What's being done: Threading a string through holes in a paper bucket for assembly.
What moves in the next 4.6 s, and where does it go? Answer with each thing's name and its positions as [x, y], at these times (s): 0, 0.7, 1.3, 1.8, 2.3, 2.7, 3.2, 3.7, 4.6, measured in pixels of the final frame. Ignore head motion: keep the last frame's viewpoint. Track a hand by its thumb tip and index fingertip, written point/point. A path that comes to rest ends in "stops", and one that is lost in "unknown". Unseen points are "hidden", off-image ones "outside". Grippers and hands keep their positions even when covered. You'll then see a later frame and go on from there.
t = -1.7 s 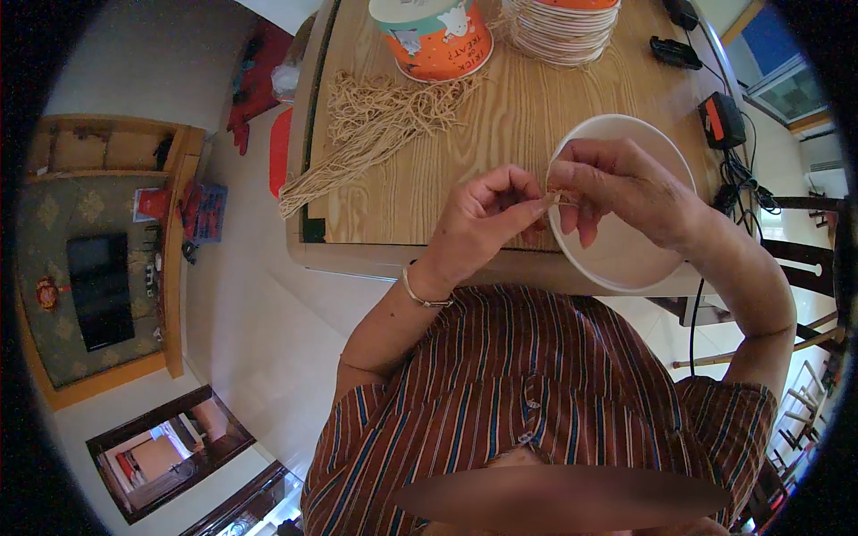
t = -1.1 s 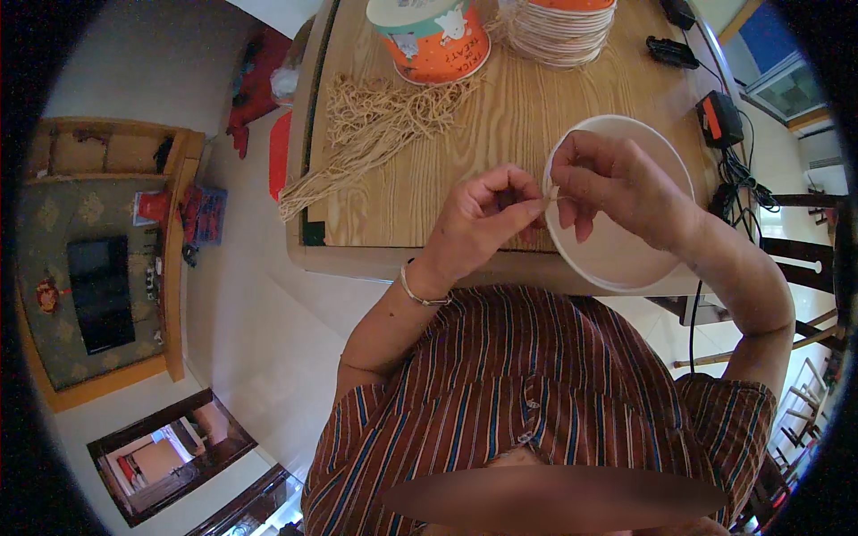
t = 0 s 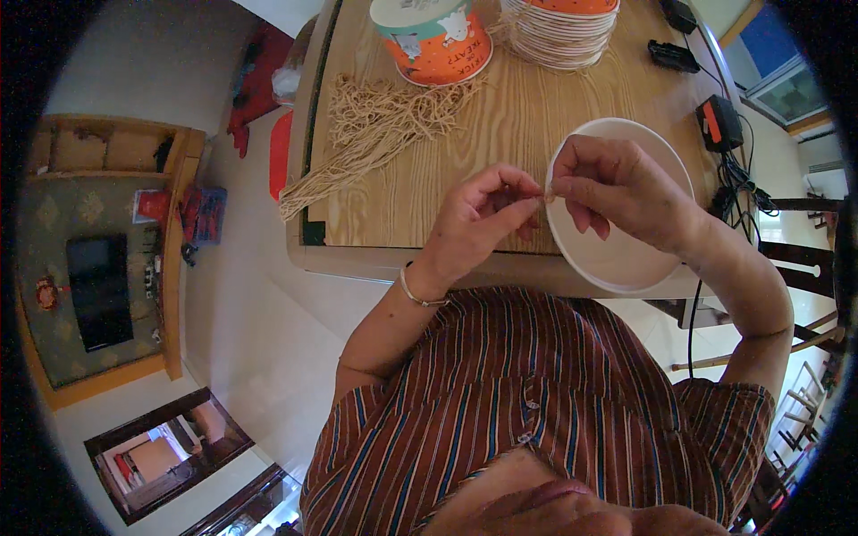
tan paper string: [546, 197] [546, 194] [545, 197] [542, 193] [539, 189] [548, 195] [559, 204] [551, 197] [624, 197]
left hand: [535, 206]/[534, 194] [536, 206]/[532, 198] [527, 210]/[524, 203] [539, 212]/[539, 197] [531, 197]/[531, 178] [548, 207]/[544, 198] [554, 218]/[546, 209] [529, 196]/[529, 195] [535, 187]/[525, 175]
right hand: [560, 189]/[561, 196] [556, 187]/[558, 193] [555, 188]/[561, 189] [544, 209]/[551, 194] [548, 180]/[558, 175] [540, 187]/[555, 179] [557, 173]/[543, 135] [542, 168]/[535, 142] [564, 160]/[553, 140]

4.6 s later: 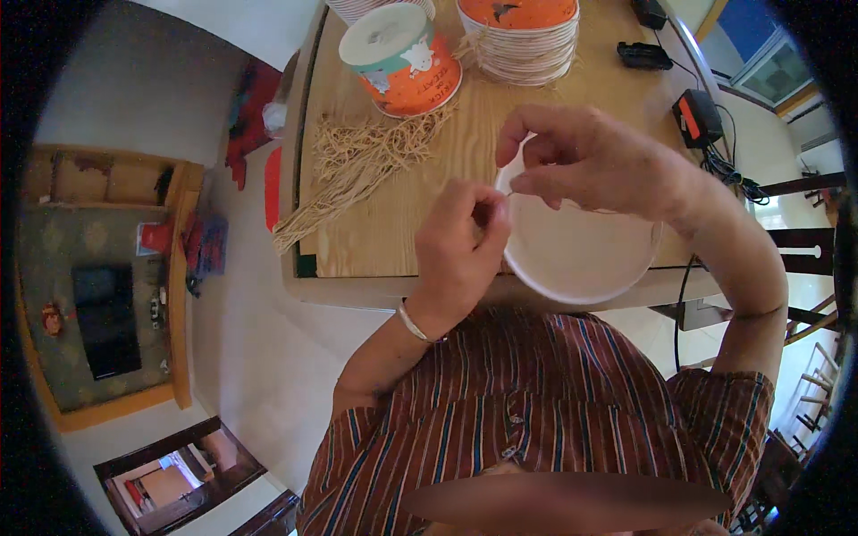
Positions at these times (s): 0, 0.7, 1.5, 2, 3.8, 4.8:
orange Halloween paper bucket: [578, 225] [580, 216] [579, 222] [572, 217] outside outside
tan paper string: [590, 210] [554, 143] [653, 218] hidden hidden hidden
left hand: [503, 209]/[492, 198] [501, 200]/[494, 195] [495, 203]/[493, 183] [494, 200]/[485, 181] outside [487, 14]/outside
right hand: [521, 182]/[511, 163] [585, 122]/[591, 125] [628, 225]/[649, 187] [644, 195]/[648, 173] outside outside

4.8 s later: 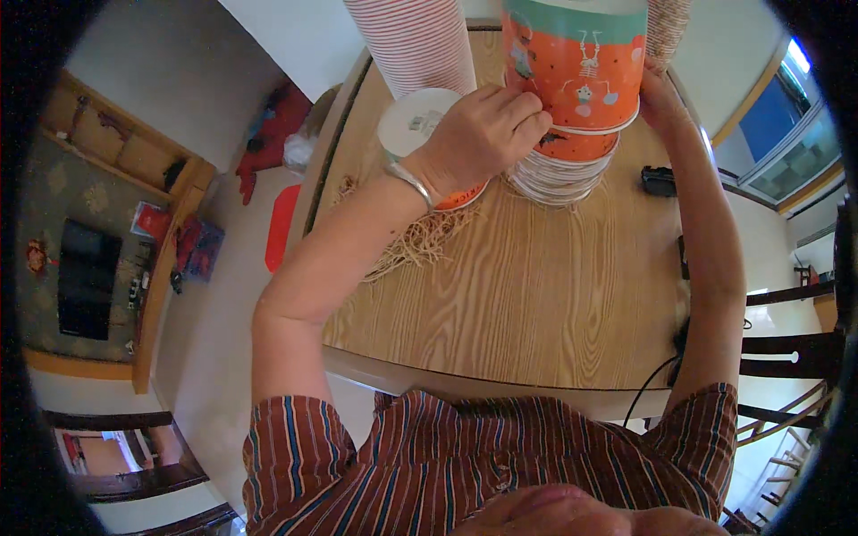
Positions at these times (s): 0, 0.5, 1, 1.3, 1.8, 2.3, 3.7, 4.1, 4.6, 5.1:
orange Halloween paper bucket: [574, 60] [575, 69] [570, 75] [571, 79] [571, 86] [567, 83] [567, 96] stops
orange Halloween paper bucket: [422, 137] [422, 137] [422, 137] [422, 137] [422, 137] [422, 137] [390, 114] [384, 198] [474, 294] [531, 310]
left hand: [531, 133]/[545, 122] [527, 138]/[540, 128] [518, 133]/[522, 123] [515, 137]/[520, 130] [516, 148]/[519, 137] [509, 159]/[518, 146] [374, 106]/[324, 57] [288, 211]/[317, 171] [380, 269]/[435, 249] [442, 284]/[493, 288]
right hand: [618, 59]/[601, 47] [610, 66]/[598, 56] [616, 68]/[604, 61] [616, 78]/[607, 66] [617, 85]/[604, 77] [617, 92]/[603, 84] [512, 210]/[514, 236] [525, 205]/[501, 200] [575, 212]/[534, 193] [544, 228]/[520, 221]

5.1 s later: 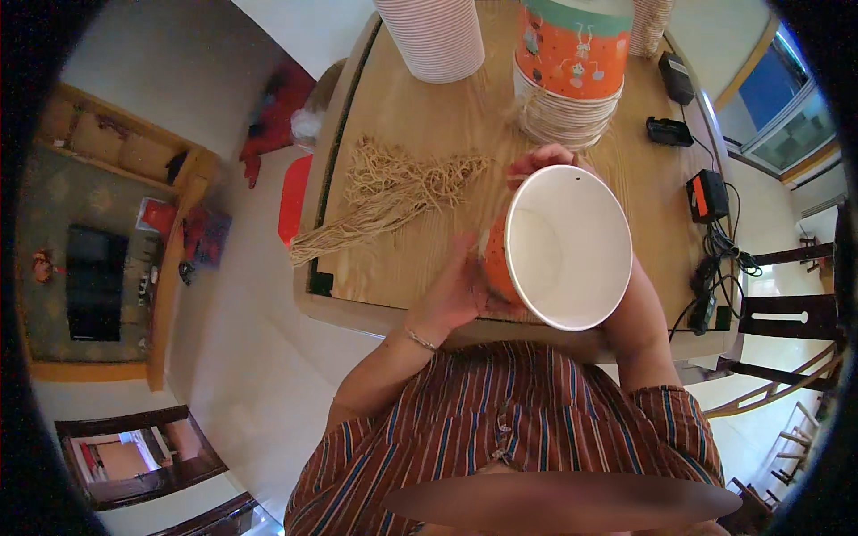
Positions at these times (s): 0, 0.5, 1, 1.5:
orange Halloween paper bucket: [554, 248] [552, 234] [565, 253] [550, 268]
left hand: [465, 227]/[514, 233] [483, 246]/[469, 220] [451, 218]/[444, 206] [400, 211]/[392, 207]
right hand: [561, 163]/[538, 159] [578, 140]/[551, 147] [556, 151]/[540, 164] [520, 168]/[513, 185]

